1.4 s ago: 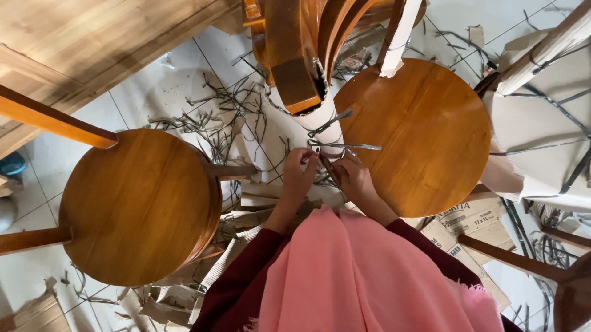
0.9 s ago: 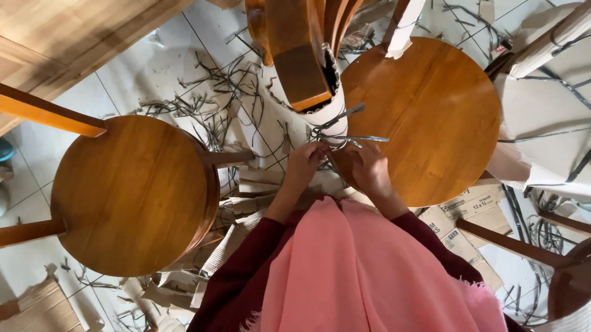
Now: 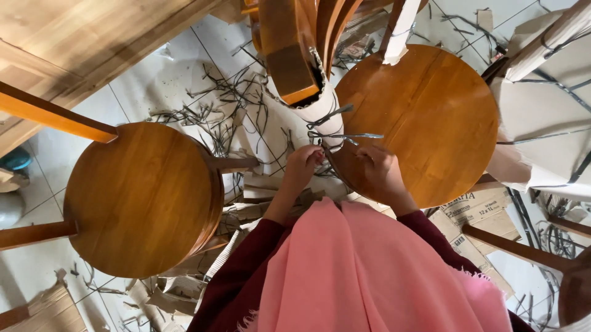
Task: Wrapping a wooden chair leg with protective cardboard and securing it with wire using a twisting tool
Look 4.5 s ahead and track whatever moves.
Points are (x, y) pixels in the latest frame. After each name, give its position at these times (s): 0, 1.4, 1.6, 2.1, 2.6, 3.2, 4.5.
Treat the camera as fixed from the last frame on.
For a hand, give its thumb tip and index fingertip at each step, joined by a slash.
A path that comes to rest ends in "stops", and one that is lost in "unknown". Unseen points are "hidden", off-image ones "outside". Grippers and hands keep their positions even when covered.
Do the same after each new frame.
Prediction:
left hand: (316, 153)/(323, 150) (334, 151)/(342, 151) (328, 153)/(341, 150) (331, 150)/(336, 149) (331, 149)/(323, 140) (322, 143)/(307, 133) (332, 151)/(307, 131)
right hand: (360, 156)/(357, 156) (346, 153)/(342, 155) (347, 160)/(342, 160) (346, 156)/(349, 151) (338, 151)/(335, 152) (328, 153)/(328, 151) (337, 151)/(335, 147)

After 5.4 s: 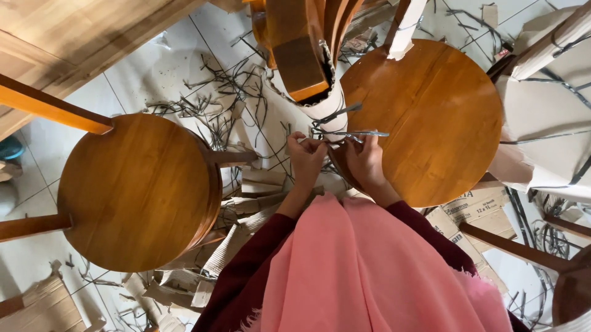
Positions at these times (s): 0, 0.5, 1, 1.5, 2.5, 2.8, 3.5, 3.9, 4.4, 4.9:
long narrow corrugated cardboard strips: hidden hidden hidden (275, 216) (275, 216) (275, 216) (275, 216) (273, 211) (271, 198) (268, 194)
left hand: (324, 146)/(305, 135) (320, 158)/(313, 146) (318, 163)/(319, 153) (303, 188)/(305, 181) (301, 267)/(302, 258) (299, 257)/(301, 249) (274, 240)/(275, 232) (266, 234)/(267, 226) (266, 228)/(268, 220) (286, 228)/(283, 220)
right hand: (346, 143)/(359, 139) (356, 163)/(356, 152) (350, 165)/(346, 163) (338, 178)/(333, 178) (328, 263)/(322, 264) (328, 250)/(322, 249) (298, 204)/(295, 205) (291, 205)/(291, 203) (302, 194)/(300, 195) (311, 201)/(308, 205)

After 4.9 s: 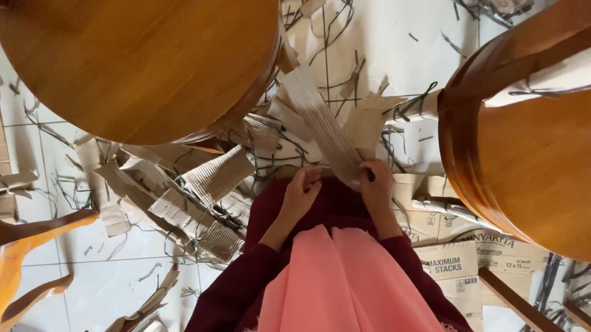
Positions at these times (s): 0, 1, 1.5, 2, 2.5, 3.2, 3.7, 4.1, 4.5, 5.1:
wooden chair with round seat: (140, 51) (140, 51) (173, 31) (223, 24) (268, 2) outside stops
long narrow corrugated cardboard strips: (323, 127) outside (115, 31) (180, 38) (179, 5) (169, 24) stops
wide corrugated cardboard sheet: (152, 155) (152, 155) (152, 155) (152, 155) (152, 155) (152, 155) (156, 159) (161, 160) outside (42, 54)
left hand: (319, 183)/(319, 171) (105, 9)/outside (76, 85)/(68, 105) (163, 88)/(178, 120) (271, 112)/(276, 123) (246, 168)/(245, 165) (196, 175)/(190, 172) (201, 169)/(198, 164) (41, 200)/(30, 195) outside
right hand: (365, 166)/(361, 168) (194, 49)/(193, 6) (176, 73)/(165, 28) (234, 79)/(227, 29) (215, 81)/(222, 18) (219, 184)/(212, 182) (192, 188)/(189, 192) (192, 181)/(195, 181) (128, 208)/(90, 191) outside

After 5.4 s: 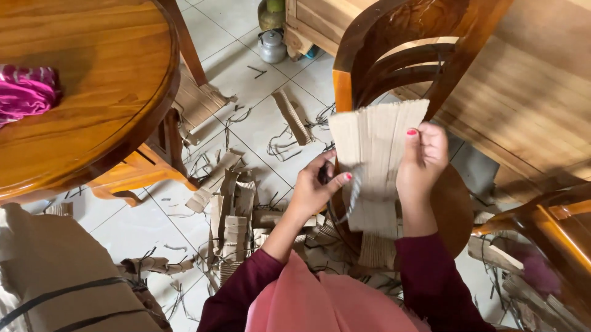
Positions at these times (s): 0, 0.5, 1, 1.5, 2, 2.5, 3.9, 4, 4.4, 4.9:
wide corrugated cardboard sheet: (377, 166) (430, 133) (505, 168) (367, 128) (352, 119) (352, 111) (346, 123) stops
black tie strip: (440, 65) (440, 65) (440, 65) (440, 65) (440, 65) (440, 65) (411, 83) (406, 77) (440, 70) (443, 60)
left hand: (350, 177)/(338, 157) (348, 157)/(361, 153) (431, 194)/(422, 177) (346, 134)/(341, 131) (334, 132)/(322, 131) (362, 116)/(332, 110) (347, 123)/(327, 113) (349, 121)/(328, 113) (350, 119)/(329, 111) (350, 122)/(331, 109)
right hand: (415, 129)/(419, 129) (447, 144)/(453, 141) (522, 173)/(530, 174) (389, 126)/(395, 121) (343, 136)/(361, 106) (348, 132)/(356, 112) (415, 103)/(414, 100) (406, 97)/(405, 94) (453, 80)/(448, 78) (474, 64)/(471, 66)

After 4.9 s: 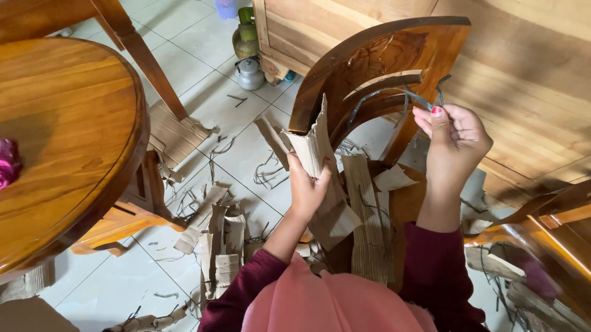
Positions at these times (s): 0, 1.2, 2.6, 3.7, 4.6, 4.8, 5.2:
black tie strip: (411, 96) (382, 149) (373, 151) (335, 157) (304, 166) (304, 168) (334, 172)
left hand: (325, 165)/(305, 152) (327, 161)/(306, 154) (325, 165)/(307, 159) (331, 162)/(307, 161) (270, 176)/(274, 174) (279, 187)/(284, 188) (303, 178)/(316, 180)
right hand: (439, 108)/(437, 109) (402, 161)/(402, 158) (381, 158)/(385, 154) (325, 159)/(328, 154) (303, 149)/(328, 138) (301, 149)/(328, 139) (319, 168)/(327, 166)

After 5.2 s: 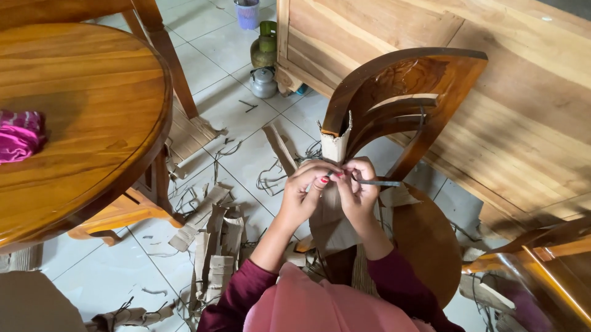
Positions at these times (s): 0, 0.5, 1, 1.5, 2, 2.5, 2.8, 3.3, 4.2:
black tie strip: (349, 178) (348, 185) (332, 172) (324, 170) (326, 167) stops
left hand: (328, 176)/(339, 180) (337, 174)/(350, 171) (337, 170)/(335, 171) (320, 177)/(315, 149) (325, 170)/(324, 169) (307, 154)/(311, 158) (309, 147)/(304, 150) (312, 161)/(313, 153) (330, 170)/(328, 169)
right hand: (336, 172)/(345, 170) (337, 189)/(327, 187) (343, 173)/(338, 172) (334, 170)/(329, 173) (333, 171)/(331, 171) (326, 175)/(337, 180) (331, 175)/(336, 184) (343, 164)/(340, 170) (319, 163)/(328, 161)

